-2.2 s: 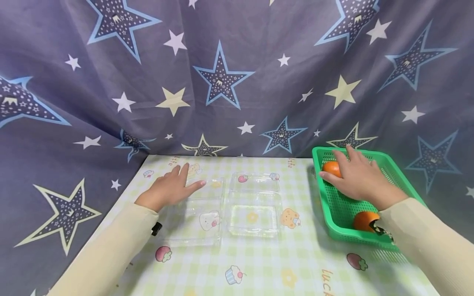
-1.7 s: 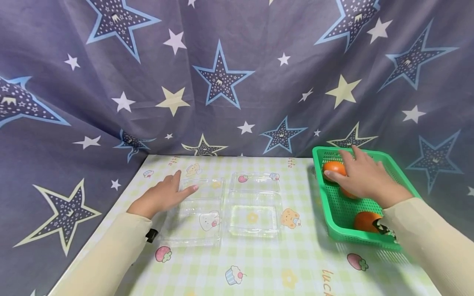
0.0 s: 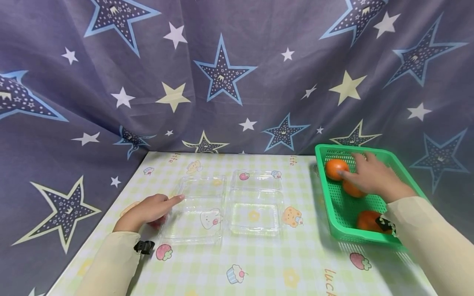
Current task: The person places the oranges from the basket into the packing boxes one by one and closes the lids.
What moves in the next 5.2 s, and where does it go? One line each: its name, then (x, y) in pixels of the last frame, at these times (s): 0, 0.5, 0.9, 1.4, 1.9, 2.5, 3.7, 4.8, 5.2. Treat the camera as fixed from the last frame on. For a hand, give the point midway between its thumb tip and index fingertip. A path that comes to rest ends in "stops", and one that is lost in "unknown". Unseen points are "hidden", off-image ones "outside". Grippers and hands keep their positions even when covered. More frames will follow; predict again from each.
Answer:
orange: (354, 187) (354, 187) (354, 187) (353, 185) (353, 184) (353, 183) (350, 180) (353, 174) (352, 170)
right hand: (337, 161) (340, 165) (342, 170) (342, 172) (342, 177) (343, 181) (340, 179) (344, 172) (344, 167)

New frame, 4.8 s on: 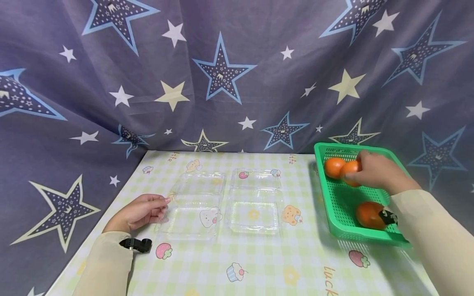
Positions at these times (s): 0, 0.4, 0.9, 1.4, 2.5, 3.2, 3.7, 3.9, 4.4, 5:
orange: (352, 173) (351, 169) (345, 164) (338, 161) (323, 160) (315, 158) (313, 156) (312, 155) (305, 155) (293, 156)
right hand: (343, 171) (343, 165) (335, 160) (323, 157) (307, 157) (300, 153) (298, 150) (298, 149) (294, 150) (283, 151)

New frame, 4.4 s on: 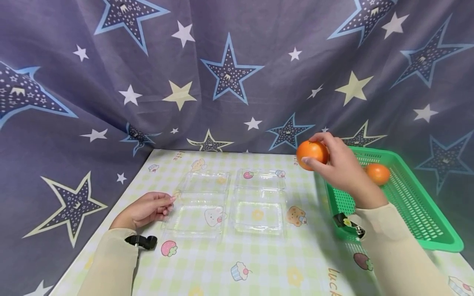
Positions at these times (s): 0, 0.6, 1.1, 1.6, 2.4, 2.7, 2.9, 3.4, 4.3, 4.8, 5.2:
orange: (312, 155) (300, 157) (287, 157) (270, 160) (245, 171) (237, 175) (231, 178) (222, 183) (206, 191) (201, 196) (196, 199)
right hand: (301, 150) (290, 152) (276, 154) (260, 157) (236, 168) (228, 172) (222, 175) (214, 181) (198, 188) (195, 193) (190, 197)

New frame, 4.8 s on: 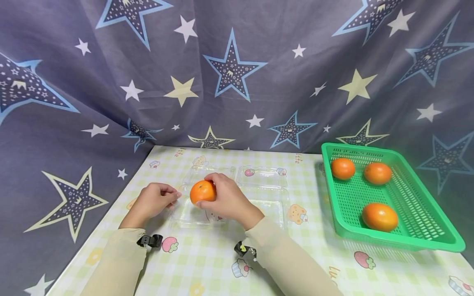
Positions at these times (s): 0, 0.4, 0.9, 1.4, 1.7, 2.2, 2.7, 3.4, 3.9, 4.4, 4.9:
orange: (203, 193) (198, 196) (195, 202) (193, 205) stops
right hand: (196, 190) (192, 194) (189, 202) (187, 205) (187, 206) (187, 206) (187, 207) (188, 207) (189, 206) (188, 206) (188, 202)

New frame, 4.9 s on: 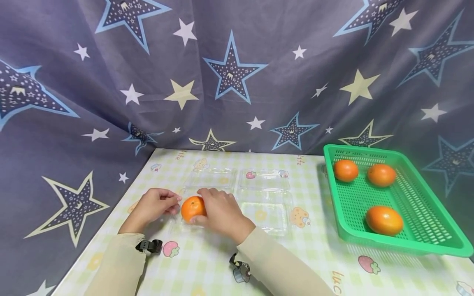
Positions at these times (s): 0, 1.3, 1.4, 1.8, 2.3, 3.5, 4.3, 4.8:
right hand: (189, 206) (203, 189) (203, 188) (208, 183) (224, 176) (259, 164) (280, 159) (294, 155)

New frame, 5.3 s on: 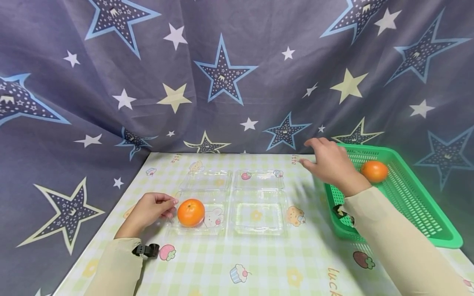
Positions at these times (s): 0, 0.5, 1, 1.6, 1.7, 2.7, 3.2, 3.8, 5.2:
orange: hidden hidden hidden (336, 167) (337, 168) (337, 172) (339, 176) (338, 177) (339, 171)
right hand: (296, 152) (305, 153) (313, 153) (325, 157) (326, 159) (329, 170) (329, 172) (327, 174) (333, 157)

